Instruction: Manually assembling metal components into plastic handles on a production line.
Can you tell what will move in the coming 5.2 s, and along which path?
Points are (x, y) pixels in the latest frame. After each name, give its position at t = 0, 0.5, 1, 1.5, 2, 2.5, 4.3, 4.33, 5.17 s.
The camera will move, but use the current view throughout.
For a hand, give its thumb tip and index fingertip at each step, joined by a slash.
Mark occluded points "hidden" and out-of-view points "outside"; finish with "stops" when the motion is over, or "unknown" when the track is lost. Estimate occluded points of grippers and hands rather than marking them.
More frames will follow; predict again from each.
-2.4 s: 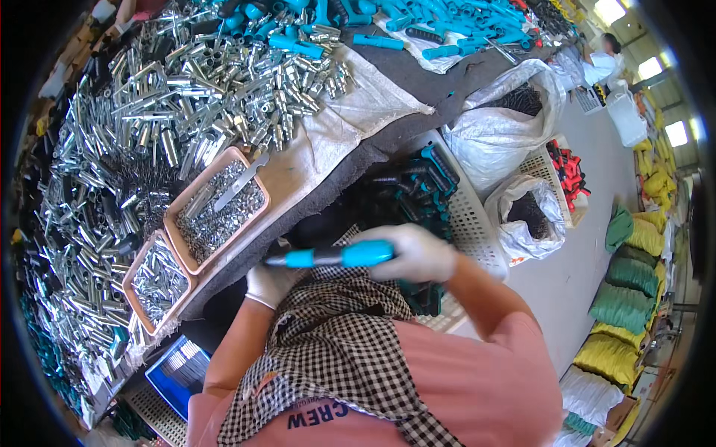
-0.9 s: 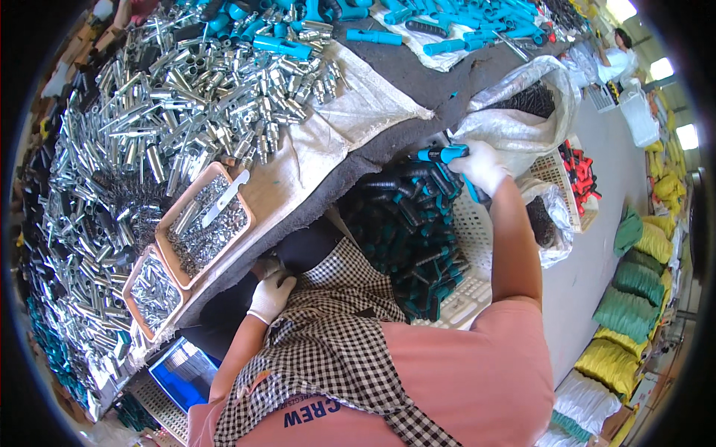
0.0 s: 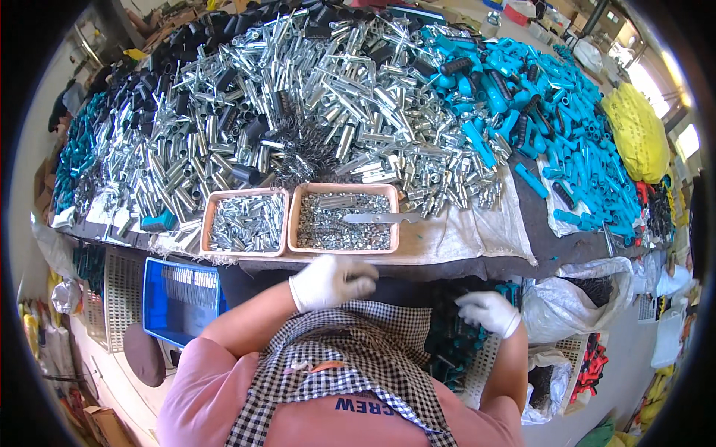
silver metal tube: hidden hidden (405, 191) (327, 285) (362, 273) (341, 279) (304, 289) (302, 291) (354, 298)
metal plunger rod: hidden hidden (290, 158) (313, 276) (330, 287) (305, 273) hidden hidden hidden
dark coil spring: hidden hidden hidden hidden (284, 149) (277, 269) hidden hidden hidden
thin metal firing pin: hidden hidden hidden hidden hidden hidden (197, 279) (192, 280) (301, 280)
left hand: (371, 287)/(373, 275) (363, 163)/(363, 159) (301, 170)/(298, 155) (286, 270)/(308, 226) (286, 155)/(274, 157) (292, 285)/(296, 267) (200, 275)/(201, 277) (197, 275)/(198, 278) (281, 267)/(296, 268)
right hand: (464, 313)/(458, 306) (396, 166)/(393, 162) (410, 201)/(388, 186) (323, 307)/(322, 281) (347, 282)/(359, 269) (363, 287)/(359, 280) (305, 301)/(309, 284) (304, 301)/(308, 285) (356, 306)/(360, 290)

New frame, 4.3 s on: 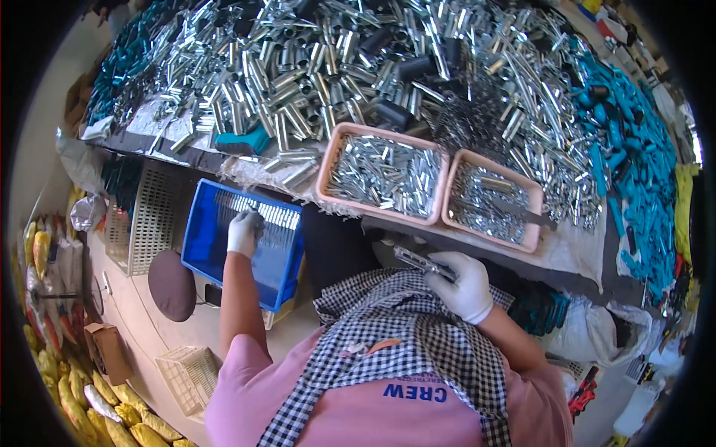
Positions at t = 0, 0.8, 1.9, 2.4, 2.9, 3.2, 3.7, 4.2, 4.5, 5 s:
teal plastic barrel housing: (597, 170) (597, 170) (597, 170) (587, 183) (525, 211) (453, 244) (426, 287) (442, 274) (459, 255) (454, 263)
silver metal tube: (427, 265) (484, 286) (545, 276) (555, 275) (536, 272) (504, 281) (466, 294) hidden hidden hidden
thin metal firing pin: (254, 216) (441, 257) hidden hidden hidden hidden hidden hidden hidden hidden
left hand: (262, 211)/(262, 214) (425, 239)/(438, 243) (561, 232)/(569, 226) (583, 179)/(590, 175) (522, 209)/(538, 182) (435, 255)/(456, 224) (409, 301)/(430, 276) (419, 266)/(437, 252) (402, 190)/(415, 175) (399, 190)/(411, 182)
right hand: (429, 278)/(434, 260) (480, 293)/(491, 278) (539, 287)/(549, 276) (548, 286)/(555, 275) (531, 286)/(538, 271) (502, 294)/(507, 276) (455, 310)/(460, 286) (446, 296)/(448, 269) (464, 278)/(468, 268) (458, 287)/(461, 274)

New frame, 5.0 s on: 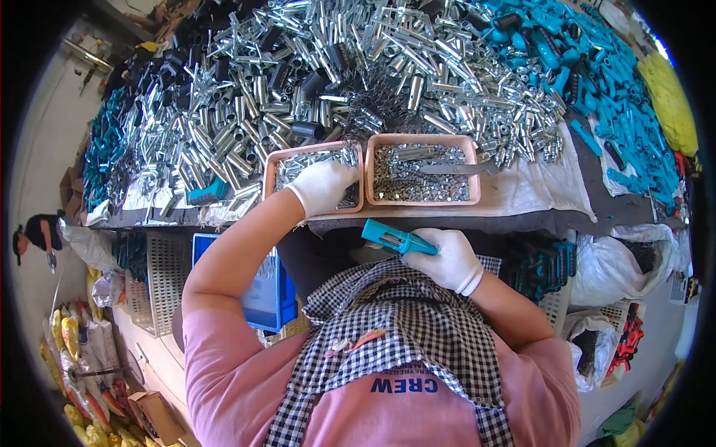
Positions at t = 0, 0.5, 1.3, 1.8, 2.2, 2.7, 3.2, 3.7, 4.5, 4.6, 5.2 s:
teal plastic barrel housing: (399, 239) (397, 246) (397, 257) (432, 220) (433, 214) (430, 225) (418, 248) (447, 195) (429, 214) (428, 215) (409, 259)
small metal pin: (356, 171) (378, 241) hidden hidden hidden hidden hidden hidden hidden hidden hidden
left hand: (340, 191)/(349, 181) (377, 229)/(369, 221) (388, 276)/(384, 242) (384, 159)/(381, 158) (381, 154)/(380, 151) (416, 220)/(411, 207) (393, 255)/(405, 234) (386, 172)/(392, 161) (412, 204)/(421, 189) (411, 207)/(420, 191) (391, 263)/(396, 245)
right hand: (405, 260)/(409, 248) (401, 260)/(408, 246) (416, 275)/(414, 242) (446, 254)/(447, 221) (449, 245)/(450, 216) (439, 247)/(442, 219) (436, 268)/(431, 236) (459, 236)/(451, 194) (444, 219)/(419, 207) (443, 222)/(418, 209) (430, 275)/(408, 247)

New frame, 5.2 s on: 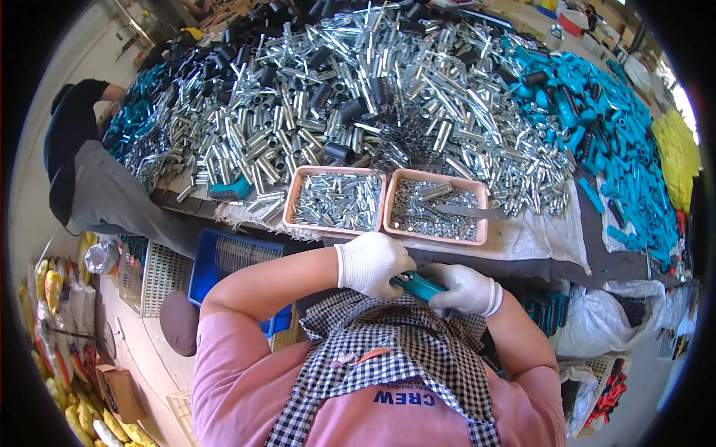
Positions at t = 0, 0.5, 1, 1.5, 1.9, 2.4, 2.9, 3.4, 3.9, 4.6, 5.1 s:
teal plastic barrel housing: (415, 285) (401, 268) (425, 231) (408, 249) (406, 259) (406, 261) (391, 270) (391, 288) (398, 246) (409, 241) (413, 239)
silver metal tube: hidden hidden (447, 287) (433, 306) (433, 317) (434, 318) (398, 316) (389, 323) hidden hidden hidden
black grip sleeve: (339, 152) (339, 152) (340, 156) (344, 140) (364, 174) (383, 206) (389, 245) (393, 256) (404, 242) (411, 240) (416, 238)
teal pistol-grip handle: hidden hidden hidden hidden hidden hidden hidden hidden (581, 138) (595, 129) (569, 144)
dark coil spring: hidden hidden hidden hidden hidden hidden hidden (419, 212) (457, 211) (439, 223) (429, 230)
left hand: (396, 288)/(403, 272) (385, 278)/(387, 262) (332, 160)/(341, 135) (343, 145)/(341, 123) (347, 163)/(360, 151) (385, 191)/(383, 184) (371, 219)/(397, 220) (400, 267)/(409, 269) (413, 267)/(402, 250) (424, 254)/(410, 241) (426, 251)/(415, 240)
right hand: (431, 303)/(413, 277) (417, 288)/(410, 247) (443, 252)/(422, 233) (430, 273)/(405, 251) (435, 282)/(401, 267) (434, 285)/(402, 265) (388, 294)/(377, 282) (417, 217)/(423, 210) (457, 217)/(451, 209) (579, 143)/(605, 138) (575, 168)/(571, 151)

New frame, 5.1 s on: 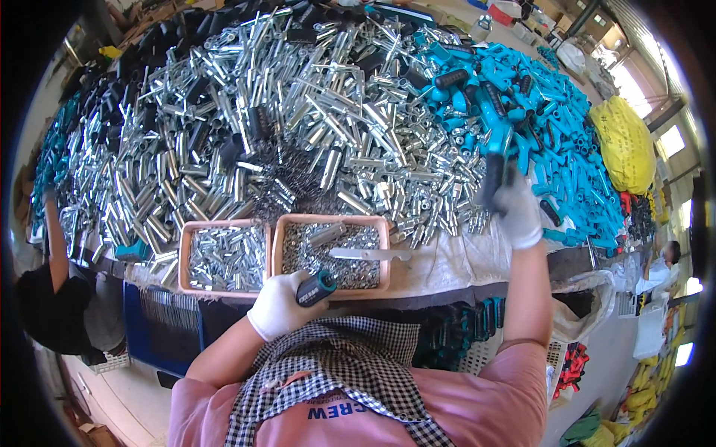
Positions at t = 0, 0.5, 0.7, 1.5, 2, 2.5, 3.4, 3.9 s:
teal plastic barrel housing: (310, 293) (291, 317) (293, 328) (306, 370) (287, 320) (288, 344) (262, 304) (296, 341)
silver metal tube: hidden (225, 319) (222, 325) (217, 319) (213, 315) hidden hidden (236, 334)
black grip sleeve: (314, 289) (301, 316) (304, 329) (316, 370) (299, 321) (298, 343) (271, 306) (306, 342)
teal pistol-grip handle: (496, 165) (374, 362) (356, 369) (331, 396) (313, 396) (295, 403) (295, 398) (340, 386)
dark coil spring: (327, 280) (340, 312) (336, 329) hidden hidden hidden hidden hidden
left hand: (326, 306)/(314, 292) (285, 320)/(278, 308) (279, 332)/(279, 320) (303, 387)/(303, 369) (277, 316)/(272, 307) (283, 362)/(291, 344) (265, 309)/(263, 294) (290, 338)/(285, 325)
right hand: (502, 190)/(498, 168) (401, 340)/(374, 309) (380, 349)/(362, 317) (364, 375)/(342, 373) (337, 331)/(327, 332) (341, 354)/(320, 344) (340, 339)/(325, 330) (365, 342)/(356, 296)

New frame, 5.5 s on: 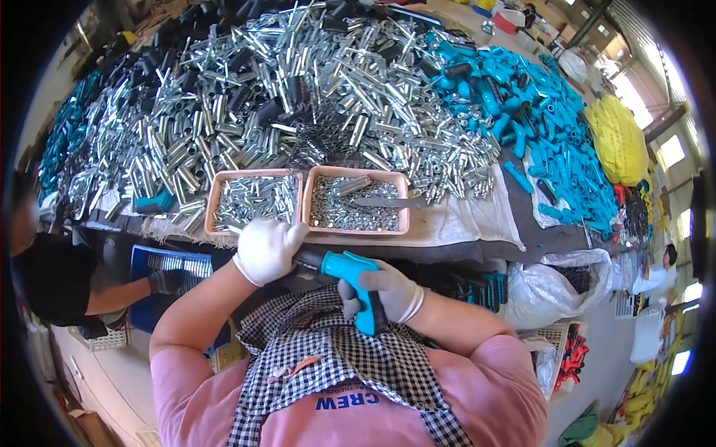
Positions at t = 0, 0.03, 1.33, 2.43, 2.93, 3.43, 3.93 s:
teal plastic barrel housing: (300, 255) (300, 252) (331, 268) (289, 291) stops
silver metal tube: (237, 229) (240, 230) (358, 266) (332, 284) (338, 285) (335, 287) (343, 288)
black grip sleeve: (309, 257) (309, 254) hidden hidden (254, 290) stops
teal pistol-grip handle: (360, 283) (360, 283) (260, 320) (228, 299) (230, 293) stops
silver metal nozzle: hidden hidden (382, 261) (357, 278) (362, 282) (363, 282) (368, 287)
left hand: (299, 248)/(302, 231) (299, 238)/(301, 219) (359, 276)/(352, 267) (333, 301)/(321, 283) (337, 302)/(325, 285) stops
right hand: (357, 277)/(337, 278) (357, 280)/(335, 271) (392, 273)/(379, 268) (357, 294)/(350, 261) (359, 292)/(364, 286) (354, 296)/(361, 271) (360, 287)/(373, 299)

